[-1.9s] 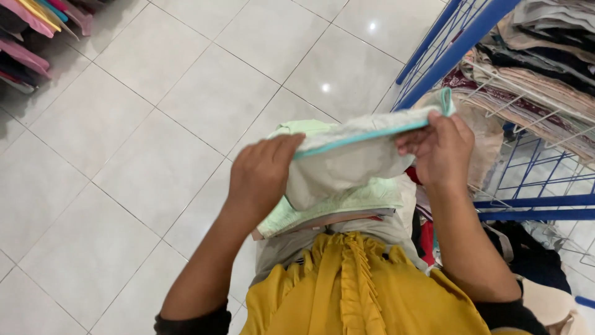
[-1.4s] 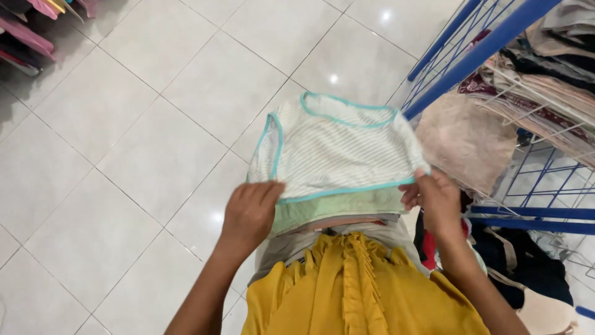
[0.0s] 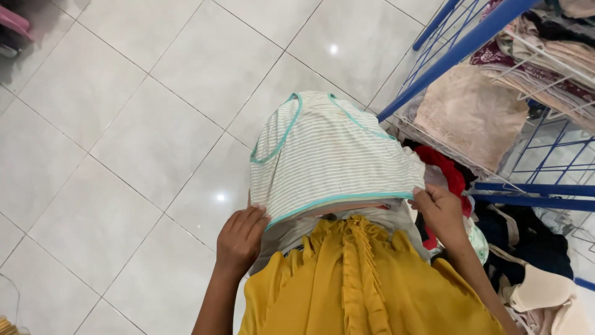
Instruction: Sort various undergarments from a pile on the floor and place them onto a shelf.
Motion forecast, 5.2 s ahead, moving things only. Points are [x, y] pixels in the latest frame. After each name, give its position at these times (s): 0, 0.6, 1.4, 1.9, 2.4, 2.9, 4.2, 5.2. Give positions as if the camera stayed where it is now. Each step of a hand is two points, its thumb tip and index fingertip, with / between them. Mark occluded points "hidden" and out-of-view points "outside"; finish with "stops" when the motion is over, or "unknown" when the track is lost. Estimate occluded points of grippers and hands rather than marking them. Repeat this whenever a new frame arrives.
striped underwear with teal trim: [330, 158] [326, 143] [303, 146] stops
cream underwear: hidden [433, 165] [403, 180] [418, 175] [459, 134] [359, 147] [325, 154] [340, 161]
purple underwear with striped waistband: [433, 177] [433, 177] [433, 177] [433, 177] [433, 177] [433, 177] [433, 177] [410, 161]
left hand: [258, 222]/[265, 216] [334, 170]/[332, 141] [338, 167]/[330, 139] [337, 166]/[332, 138] [384, 195]/[380, 146] [335, 194]/[342, 169] [279, 214]/[287, 198] [301, 175]/[316, 167]
right hand: [414, 190]/[410, 195] [365, 164]/[387, 138] [410, 191]/[422, 192] [431, 177]/[431, 177] [407, 178]/[400, 153] [355, 179]/[353, 154] [398, 195]/[386, 182] [435, 199]/[436, 192]

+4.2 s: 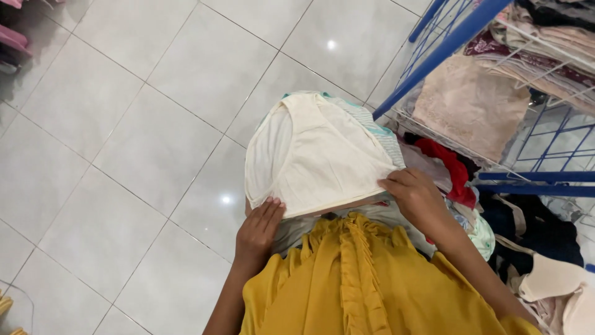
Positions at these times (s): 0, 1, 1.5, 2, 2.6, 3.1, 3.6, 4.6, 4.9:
cream underwear: [316, 158] [331, 164] stops
purple underwear with striped waistband: [426, 167] [413, 155] [454, 161] [511, 191] [321, 137] [353, 94] [290, 141] [317, 156] [316, 157]
left hand: [275, 220]/[282, 204] [294, 180]/[309, 171] [307, 174]/[319, 166] [309, 175]/[320, 157] [300, 116]/[299, 99] [310, 128]/[318, 104] [255, 156]/[221, 123] [255, 221]/[256, 212] [255, 225]/[255, 218]
right hand: [395, 193]/[381, 181] [437, 192]/[438, 185] [495, 180]/[497, 175] [508, 142]/[492, 139] [331, 149]/[334, 137] [357, 134]/[379, 81] [380, 138]/[374, 125] [407, 179]/[399, 163] [410, 183]/[397, 164]

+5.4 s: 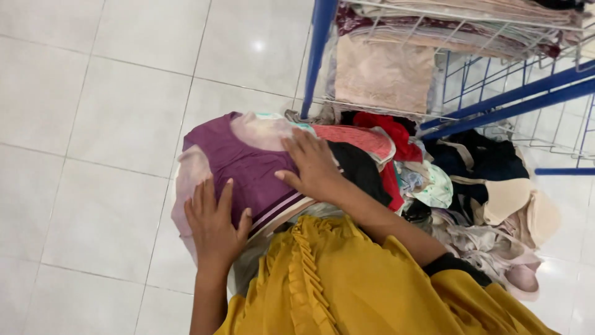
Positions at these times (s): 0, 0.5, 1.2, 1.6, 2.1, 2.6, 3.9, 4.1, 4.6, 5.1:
purple underwear with striped waistband: [246, 172] [285, 213] stops
coral underwear with gray trim: [355, 140] [355, 140] [357, 138] [355, 139] [411, 113] [296, 234] [241, 179] [243, 178] [252, 173] [256, 185]
left hand: [245, 209]/[227, 185] [244, 206]/[230, 183] [241, 205]/[228, 182] [241, 206]/[229, 184] [244, 209]/[230, 188] [270, 180]/[243, 135] [210, 251]/[206, 250] [217, 253]/[214, 255] [249, 202]/[238, 185] [268, 192]/[252, 162]
right hand: [281, 169]/[288, 136] [344, 162]/[350, 146] [389, 155]/[391, 152] [386, 149]/[388, 154] [452, 92]/[441, 91] [266, 184]/[262, 178] [322, 185]/[307, 183] [325, 186]/[310, 181] [296, 171]/[298, 140] [299, 168]/[304, 135]

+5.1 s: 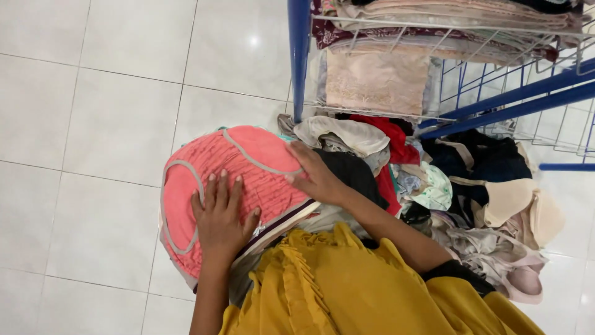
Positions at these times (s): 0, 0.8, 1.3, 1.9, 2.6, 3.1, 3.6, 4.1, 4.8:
off-white underwear: [346, 133] [345, 134] [361, 124] [255, 216] [265, 184] [248, 176] [172, 165] [236, 195] [241, 175]
left hand: [258, 207]/[238, 178] [255, 204]/[240, 177] [255, 202]/[238, 176] [204, 214]/[193, 197] [206, 227]/[201, 215] [162, 195]/[153, 190] [119, 254]/[117, 250] [205, 282]/[203, 275] [258, 192]/[237, 161]
right hand: [287, 179]/[290, 144] [379, 156]/[375, 153] [402, 109]/[400, 110] [170, 204]/[160, 207] [306, 221]/[300, 204] [320, 154]/[308, 142] [293, 135]/[268, 130] [331, 190]/[308, 180] [259, 189]/[257, 144]

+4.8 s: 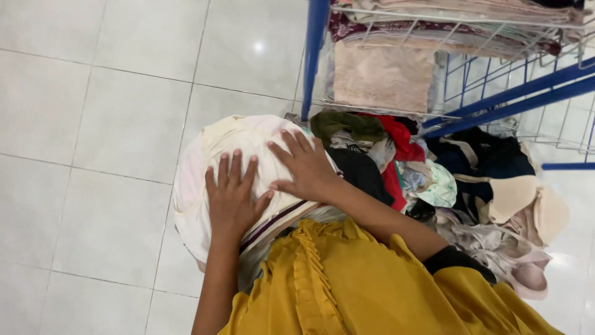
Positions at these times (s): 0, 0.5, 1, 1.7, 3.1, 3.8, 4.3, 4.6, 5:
off-white underwear: [256, 172] [301, 138] stops
olive green underwear: [346, 126] [346, 126] [354, 132] [377, 140] [277, 277] [245, 184] [255, 186] [258, 180] [238, 183]
left hand: [272, 190]/[253, 157] [268, 190]/[252, 160] [269, 197]/[252, 168] [269, 189]/[255, 163] [270, 256]/[275, 239] [215, 254]/[217, 241] [219, 273]/[221, 256] [222, 237]/[222, 222] [246, 215]/[237, 198]
right hand: [273, 186]/[273, 142] [329, 139]/[334, 144] [347, 158]/[352, 148] [399, 140]/[394, 132] [286, 254]/[267, 230] [314, 187]/[303, 185] [337, 194]/[316, 188] [337, 187]/[330, 173] [389, 167]/[390, 164]

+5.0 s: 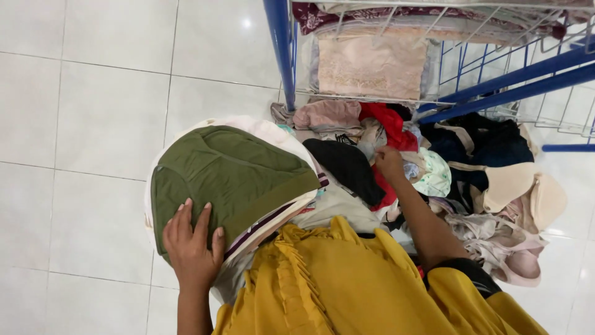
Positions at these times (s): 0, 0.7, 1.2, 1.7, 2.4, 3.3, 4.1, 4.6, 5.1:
black underwear: [346, 167] [388, 134] [385, 151] [239, 211] [259, 181] [184, 163] [226, 191] [217, 183] [217, 183]
light gray underwear: [372, 140] hidden hidden [249, 179] [371, 159] [378, 181] stops
left hand: [219, 225]/[208, 207] [214, 228]/[203, 210] [216, 235]/[207, 219] [205, 242]/[206, 218] [282, 250]/[274, 244] [86, 213]/[91, 192] [185, 268]/[169, 258] [182, 235]/[166, 225] [206, 219]/[197, 203]
right hand: [374, 153]/[375, 149] [416, 131]/[413, 123] [406, 129]/[408, 115] [255, 206]/[243, 188] [391, 154]/[396, 146] [270, 103]/[254, 100] [312, 170]/[291, 171] [366, 143]/[363, 138] [339, 150]/[331, 140]

